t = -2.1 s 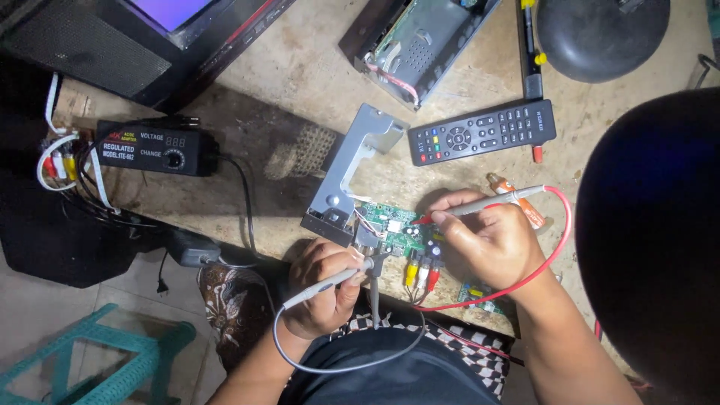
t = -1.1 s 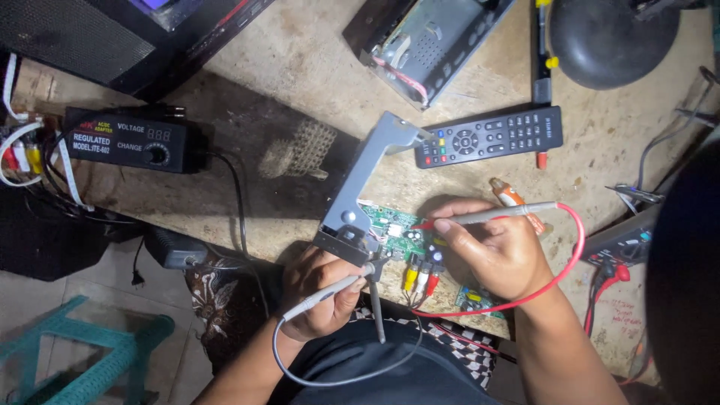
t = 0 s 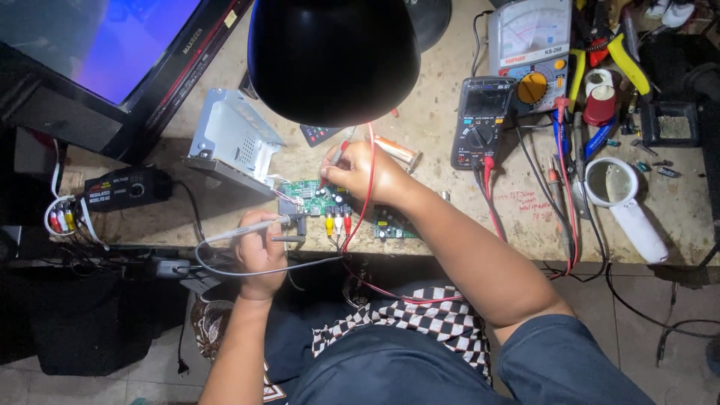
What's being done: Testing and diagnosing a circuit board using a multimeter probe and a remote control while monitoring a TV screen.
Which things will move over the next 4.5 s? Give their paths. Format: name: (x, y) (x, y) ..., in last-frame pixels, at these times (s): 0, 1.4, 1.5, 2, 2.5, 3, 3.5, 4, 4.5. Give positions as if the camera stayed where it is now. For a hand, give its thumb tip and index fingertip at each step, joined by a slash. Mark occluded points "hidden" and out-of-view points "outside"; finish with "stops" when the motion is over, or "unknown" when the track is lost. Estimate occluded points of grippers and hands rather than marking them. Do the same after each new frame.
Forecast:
multimeter probe with red tip and lead: (335, 158) (359, 169) (396, 224) (443, 222) (436, 207) (333, 135) (344, 147) (345, 153) (323, 176)
green circuit board without cables: (394, 224) (394, 224) (394, 224) (406, 203) (402, 182) (436, 179) stops
right hand: (326, 177)/(322, 177) (334, 179)/(325, 167) (367, 204)/(352, 188) (411, 227)/(427, 197) (408, 203)/(420, 180) (316, 147)/(315, 140) (323, 164)/(322, 163) (326, 169)/(325, 167) (320, 150)/(325, 148)

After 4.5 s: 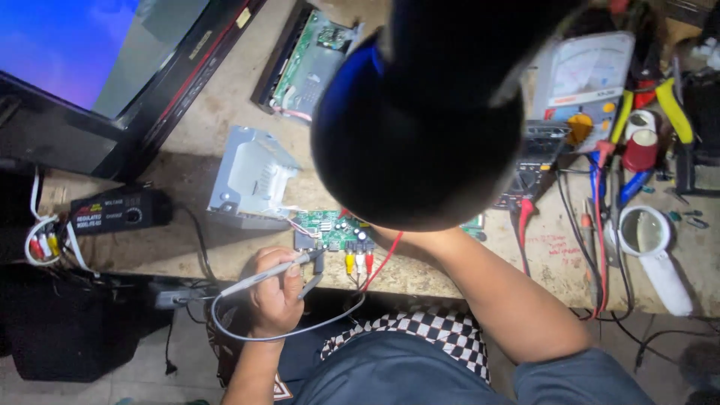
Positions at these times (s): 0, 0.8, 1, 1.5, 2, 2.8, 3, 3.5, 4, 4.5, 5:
multimeter probe with red tip and lead: (345, 213) (359, 181) (360, 177) (361, 177) (363, 198) (368, 195) (369, 189) (373, 188) (348, 214) (366, 200) (391, 212)
gray multimeter probe with dark lead: (264, 275) (263, 271) (259, 275) (259, 273) (262, 274) (266, 281) (265, 282) (266, 283) (267, 280) (269, 283) (275, 292)
left hand: (293, 264)/(294, 258) (289, 261)/(285, 258) (289, 263)/(287, 257) (289, 262)/(288, 257) (292, 262)/(291, 257) (289, 269)/(292, 259) (287, 270)/(292, 258) (286, 271)/(290, 260) (294, 272)/(294, 261) (300, 269)/(295, 266) (304, 283)/(299, 270)
right hand: (345, 185)/(348, 180) (342, 207)/(343, 204) (343, 205)/(345, 205) (347, 208)/(348, 206) (351, 218)/(345, 209) (345, 207)/(346, 208) (345, 206)/(343, 204) (347, 207)/(343, 205) (348, 208)/(351, 216) (351, 224)/(346, 216) (360, 224)/(353, 211)

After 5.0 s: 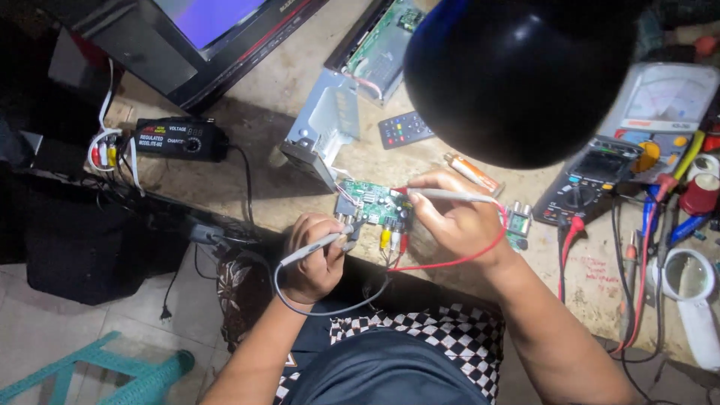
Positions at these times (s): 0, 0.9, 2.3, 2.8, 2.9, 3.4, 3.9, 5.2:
multimeter probe with red tip and lead: (444, 195) (443, 197) (436, 193) (426, 193) (425, 194) (431, 173) (414, 128) (381, 244)
gray multimeter probe with dark lead: (315, 245) (319, 255) (316, 252) (314, 253) (315, 254) (315, 253) (320, 261) (314, 259)
right hand: (410, 200)/(407, 186) (405, 194)/(410, 194) (401, 192)/(401, 191) (409, 201)/(403, 201) (408, 202)/(403, 203) (395, 187)/(397, 181) (392, 163)/(395, 166) (371, 222)/(364, 211)

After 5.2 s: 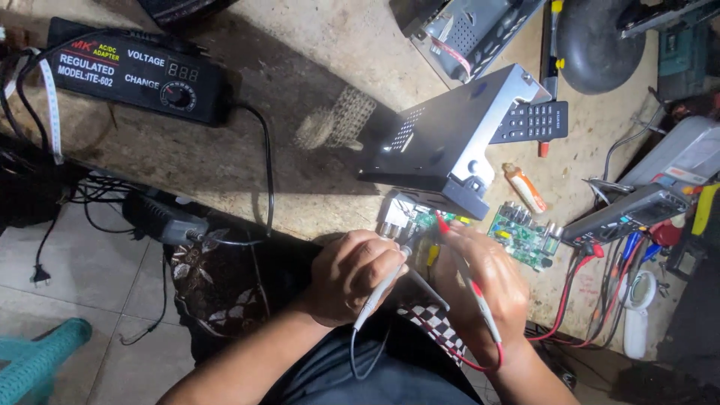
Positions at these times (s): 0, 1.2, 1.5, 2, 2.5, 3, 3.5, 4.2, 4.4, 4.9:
multimeter probe with red tip and lead: (470, 281) (444, 284) (439, 280) (432, 266) (407, 254) (454, 304) (508, 185) (499, 188) stops
gray multimeter probe with dark lead: (380, 289) (379, 290) (378, 290) (379, 282) (384, 288) (381, 279) (382, 274) (381, 274) (382, 275) (387, 266)
left hand: (404, 263)/(400, 258) (398, 261)/(401, 255) (395, 264)/(400, 253) (403, 273)/(404, 254) (420, 286)/(413, 266) (415, 272)/(410, 264) (412, 262)/(410, 258) (417, 265)/(410, 250) (417, 264)/(411, 250) (420, 257)/(414, 247)
right hand: (447, 246)/(449, 236) (443, 246)/(435, 232) (432, 242)/(432, 230) (440, 243)/(434, 242) (425, 243)/(424, 238) (450, 272)/(450, 254) (468, 183)/(470, 175) (462, 193)/(462, 185) stops

